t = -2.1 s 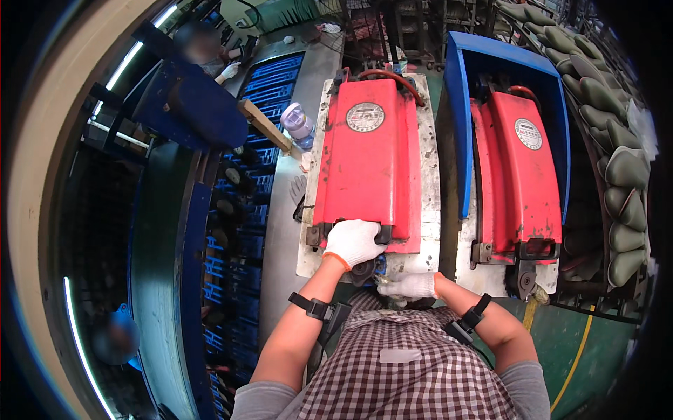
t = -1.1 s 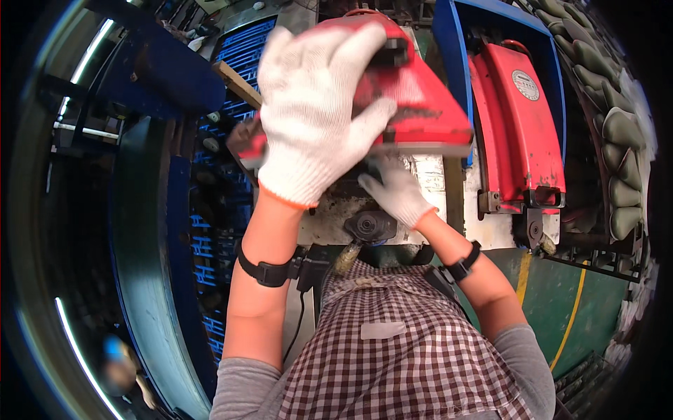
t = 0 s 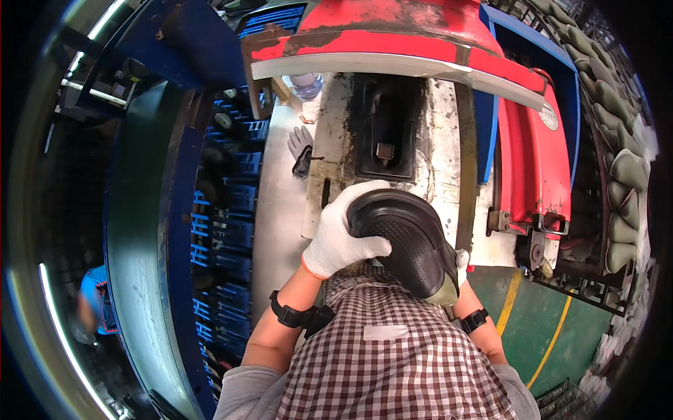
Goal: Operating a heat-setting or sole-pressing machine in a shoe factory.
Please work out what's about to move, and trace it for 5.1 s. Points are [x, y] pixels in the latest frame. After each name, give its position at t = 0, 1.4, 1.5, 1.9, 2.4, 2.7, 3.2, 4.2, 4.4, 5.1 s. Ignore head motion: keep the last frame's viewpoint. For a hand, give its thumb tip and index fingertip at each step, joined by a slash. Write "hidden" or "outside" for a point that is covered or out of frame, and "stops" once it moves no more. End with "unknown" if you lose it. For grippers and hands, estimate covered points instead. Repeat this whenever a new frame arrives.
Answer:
black shoe on green last: [408, 244] [417, 236] [417, 236] [408, 229] [348, 229] [285, 222] [221, 230] [202, 203] [202, 203] hidden
black shoe on green last: hidden hidden hidden hidden hidden hidden hidden [218, 268] [218, 264] [282, 235]
left hand: [393, 249]/[378, 183] [393, 201]/[378, 168] [390, 202]/[379, 171] [364, 185]/[360, 163] [269, 175]/[285, 159] [282, 233]/[309, 206] [231, 226]/[231, 227] [205, 262]/[214, 262] [209, 264]/[215, 261] [274, 276]/[286, 247]
right hand: [457, 260]/[419, 235] [461, 246]/[419, 232] [454, 241]/[415, 229] [457, 242]/[423, 230] [414, 226]/[379, 207] [341, 242]/[333, 203] [365, 228]/[361, 215] [234, 259]/[235, 255] [206, 299]/[206, 292] [297, 254]/[299, 211]

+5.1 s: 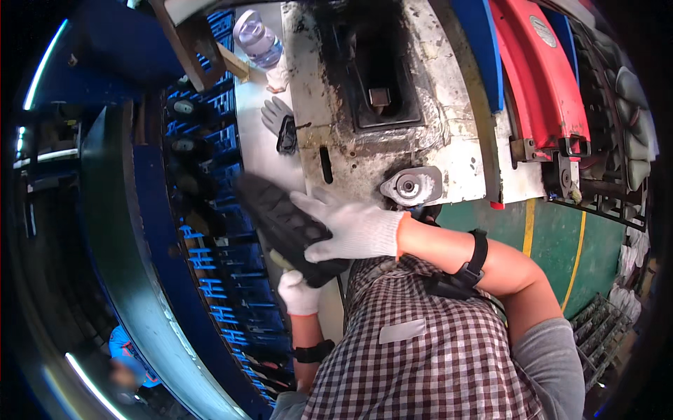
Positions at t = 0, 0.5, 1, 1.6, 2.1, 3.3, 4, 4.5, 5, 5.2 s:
red press lid with round label: outside outside outside [377, 54] [371, 54] stops
red press lid with round label: [538, 76] [538, 76] [538, 76] [538, 76] [538, 76] [538, 76] [581, 75] [557, 5] stops
cam latch lever with taped handle: [390, 227] [390, 227] [390, 227] [387, 228] [445, 205] hidden hidden [457, 209] [457, 209] hidden
cam latch lever with taped handle: [573, 192] [573, 192] [573, 192] [573, 192] [573, 192] [569, 176] [555, 210] stops
black shoe on green last: [289, 229] [376, 61] [380, 67] hidden hidden hidden hidden hidden hidden hidden
black shoe on green last: hidden hidden hidden hidden hidden hidden [537, 116] [553, 104] [519, 195] [504, 211]
left hand: [295, 276]/[296, 239] [265, 75]/[138, 18] unknown
right hand: [315, 249]/[301, 197] [356, 77]/[374, 37] [378, 90]/[398, 60] [390, 232]/[375, 232] [446, 202]/[441, 206] [564, 176]/[563, 167] [535, 117]/[546, 98] [579, 127]/[559, 111] [536, 208]/[498, 180] [526, 212]/[487, 186]

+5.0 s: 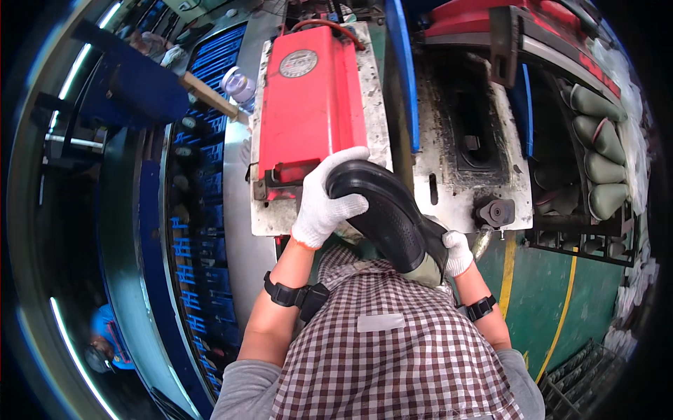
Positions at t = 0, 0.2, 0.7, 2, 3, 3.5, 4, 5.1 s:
black shoe on green last: [389, 220] [372, 234] [331, 243] [184, 233] [190, 232] [190, 232] [190, 232] hidden
black shoe on green last: hidden hidden hidden hidden [205, 292] [213, 273] [219, 273] [475, 104]
left hand: [370, 204]/[363, 150] [347, 219]/[338, 172] [300, 226]/[287, 190] [199, 246]/[179, 246] [220, 301]/[212, 299] [208, 278]/[213, 272] [213, 277]/[218, 269] [509, 33]/outside
right hand: [446, 241]/[412, 215] [433, 244]/[401, 220] [404, 245]/[373, 228] [324, 221]/[306, 215] [317, 228]/[303, 219] [319, 221]/[305, 215] [319, 225]/[308, 217] [470, 138]/[482, 112]

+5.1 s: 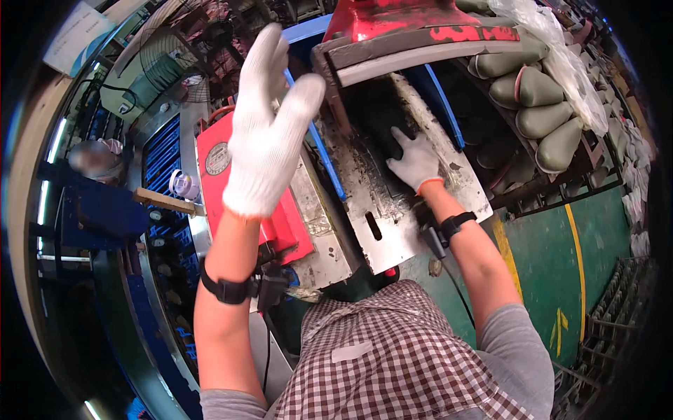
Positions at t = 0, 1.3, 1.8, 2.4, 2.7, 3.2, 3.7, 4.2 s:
red press lid with round label: [415, 26] [386, 130] [385, 132] [364, 133] stops
cam latch lever with taped handle: [435, 266] [450, 255] [467, 229] stops
left hand: [320, 83]/[268, 31] [407, 208]/[425, 194] [401, 218]/[419, 196] [268, 263]/[255, 248] [286, 257]/[270, 258] stops
right hand: [394, 161]/[396, 130] [466, 249]/[448, 255] [325, 273]/[320, 252] [339, 288]/[318, 265] [424, 201]/[420, 190] [433, 191]/[432, 184] stops

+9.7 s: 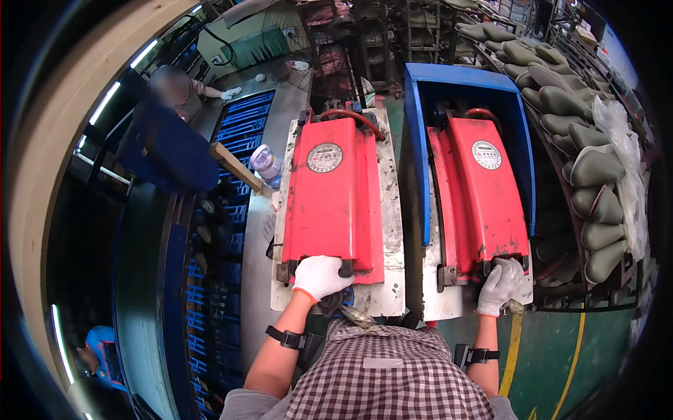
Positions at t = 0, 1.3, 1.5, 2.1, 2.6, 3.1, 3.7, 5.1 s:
red press lid with round label: [329, 203] [329, 203] [329, 203] [329, 203] [329, 203] [329, 203] [329, 203] [321, 151]
cam latch lever with taped handle: [356, 316] [356, 316] [356, 316] [356, 316] [356, 316] [356, 316] [354, 316] [293, 326]
left hand: [354, 280]/[333, 274] [353, 282]/[332, 275] [355, 281]/[334, 275] [356, 280]/[336, 274] [356, 280]/[336, 274] [357, 281]/[338, 275] [363, 279]/[338, 273] [308, 223]/[290, 178]
right hand: [497, 267]/[500, 261] [495, 267]/[496, 262] [498, 268]/[499, 263] [500, 267]/[502, 261] [500, 267]/[502, 261] [500, 268]/[502, 262] [350, 323]/[356, 320] [318, 233]/[337, 200]

